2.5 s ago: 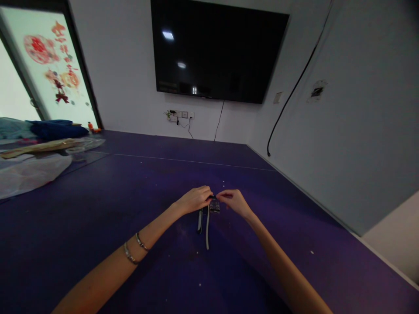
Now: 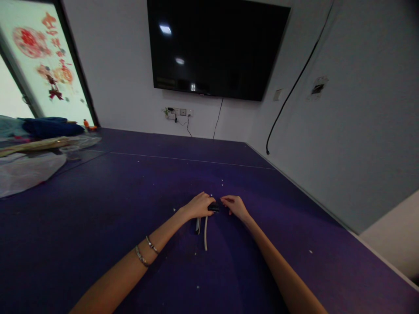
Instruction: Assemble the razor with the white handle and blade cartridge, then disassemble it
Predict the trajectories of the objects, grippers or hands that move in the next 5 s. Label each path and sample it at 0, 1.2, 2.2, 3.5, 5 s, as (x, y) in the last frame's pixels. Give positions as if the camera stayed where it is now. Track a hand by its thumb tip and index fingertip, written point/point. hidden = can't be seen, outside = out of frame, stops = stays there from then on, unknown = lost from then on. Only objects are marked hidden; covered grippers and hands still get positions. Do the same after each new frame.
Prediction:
razor with gray handle and black head: (198, 222) (199, 216) (224, 207) (271, 215) (276, 219)
long curved white handle: (206, 229) (206, 229) hidden (209, 222) (293, 228)
left hand: (213, 212)/(216, 205) (202, 218)/(197, 221) (225, 215)/(220, 216) (208, 220)/(204, 225) (211, 211)/(211, 198)

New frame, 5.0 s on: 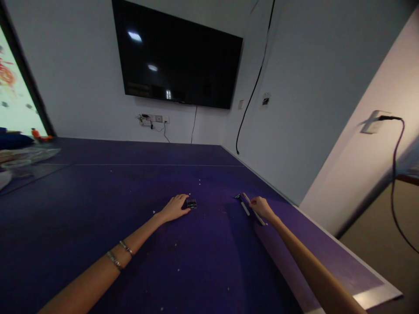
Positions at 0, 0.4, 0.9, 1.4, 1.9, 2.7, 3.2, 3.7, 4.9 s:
clear case of blade cartridges: (191, 204) (191, 203) (211, 208) (220, 209) (259, 203) stops
left hand: (190, 209)/(190, 197) (190, 208)/(192, 197) (207, 214)/(211, 195) (217, 218)/(219, 198) (185, 205)/(185, 196) (183, 207)/(184, 201) (183, 207)/(184, 201) (177, 204)/(180, 198) (150, 207)/(150, 200)
right hand: (251, 205)/(250, 207) (251, 205)/(250, 206) (229, 216)/(223, 195) (223, 219)/(220, 204) (262, 207)/(258, 198) (261, 209)/(255, 200) (262, 209)/(255, 199) (242, 200)/(236, 195) (214, 211)/(214, 204)

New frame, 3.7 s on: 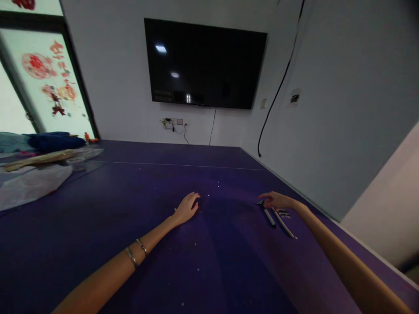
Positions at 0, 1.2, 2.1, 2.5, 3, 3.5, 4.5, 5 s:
razor with gray handle and black head: (268, 215) (268, 215) (268, 215) (268, 215) (268, 214) (268, 213) (252, 202) (216, 201)
left hand: (196, 203)/(200, 198) (172, 204)/(172, 197) (172, 204)/(172, 198) (172, 203)/(172, 199) (171, 204)/(172, 198) (171, 203)/(172, 198) (193, 196)/(195, 198) (219, 197)/(217, 206)
right hand: (265, 206)/(258, 200) (234, 214)/(234, 207) (235, 215)/(234, 207) (234, 215)/(234, 207) (260, 208)/(255, 203) (273, 215)/(271, 214) (256, 209)/(253, 211) (223, 208)/(219, 209)

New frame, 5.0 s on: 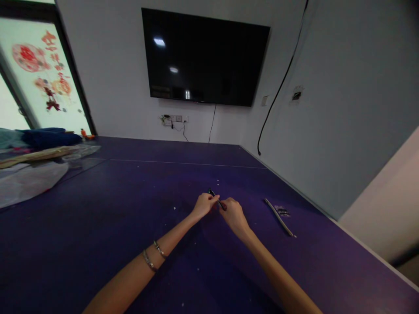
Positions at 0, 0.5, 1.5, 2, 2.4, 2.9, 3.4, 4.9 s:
razor with gray handle and black head: (216, 200) (214, 200) (195, 206) stops
long curved white handle: (279, 218) (279, 218) (275, 214) (279, 218) (276, 217) (223, 211) (206, 209) (206, 209)
left hand: (219, 195)/(217, 205) (217, 198)/(214, 208) (197, 204)/(194, 206) (198, 203)/(193, 207) (197, 203)/(193, 208) (198, 202)/(193, 207) (198, 203)/(193, 206) (184, 193)/(183, 198)
right hand: (223, 207)/(219, 208) (218, 209)/(214, 207) (265, 206)/(267, 212) (273, 210)/(278, 215) (273, 213)/(276, 216) (222, 206)/(225, 212) (205, 204)/(208, 207) (289, 215)/(280, 205)

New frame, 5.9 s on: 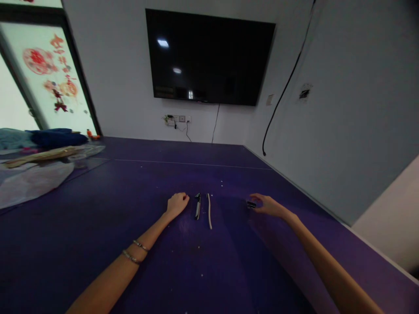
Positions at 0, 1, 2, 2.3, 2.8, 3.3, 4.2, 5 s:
clear case of blade cartridges: (252, 203) (219, 203) stops
left hand: (188, 196)/(187, 201) (188, 198)/(187, 201) (186, 195)/(185, 199) (185, 193)/(184, 196) (174, 194)/(172, 189) (174, 195)/(173, 189) (174, 195)/(172, 189) (203, 204)/(198, 203)
right hand: (255, 209)/(249, 197) (221, 209)/(216, 196) (222, 210)/(218, 196) (225, 204)/(223, 194) (247, 204)/(246, 198) stops

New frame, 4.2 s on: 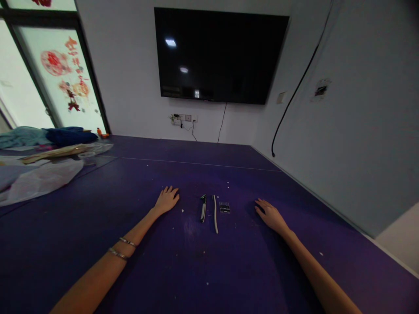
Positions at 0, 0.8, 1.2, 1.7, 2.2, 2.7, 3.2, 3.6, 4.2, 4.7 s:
razor with gray handle and black head: (203, 208) (204, 208) (199, 200) (186, 190) (188, 196) (187, 193) (187, 191) (196, 189) (209, 196) (206, 194)
left hand: (179, 195)/(178, 189) (209, 205)/(204, 204) (203, 195)/(201, 200) (189, 184)/(191, 189) (190, 189)/(190, 194) unknown
right hand: (256, 208)/(254, 201) (256, 207)/(255, 202) (256, 208)/(255, 201) (256, 208)/(255, 202) (256, 208)/(255, 202) (256, 208)/(254, 202) (256, 208)/(254, 202) (252, 200)/(249, 195) (216, 188)/(212, 187) (217, 187)/(215, 186)

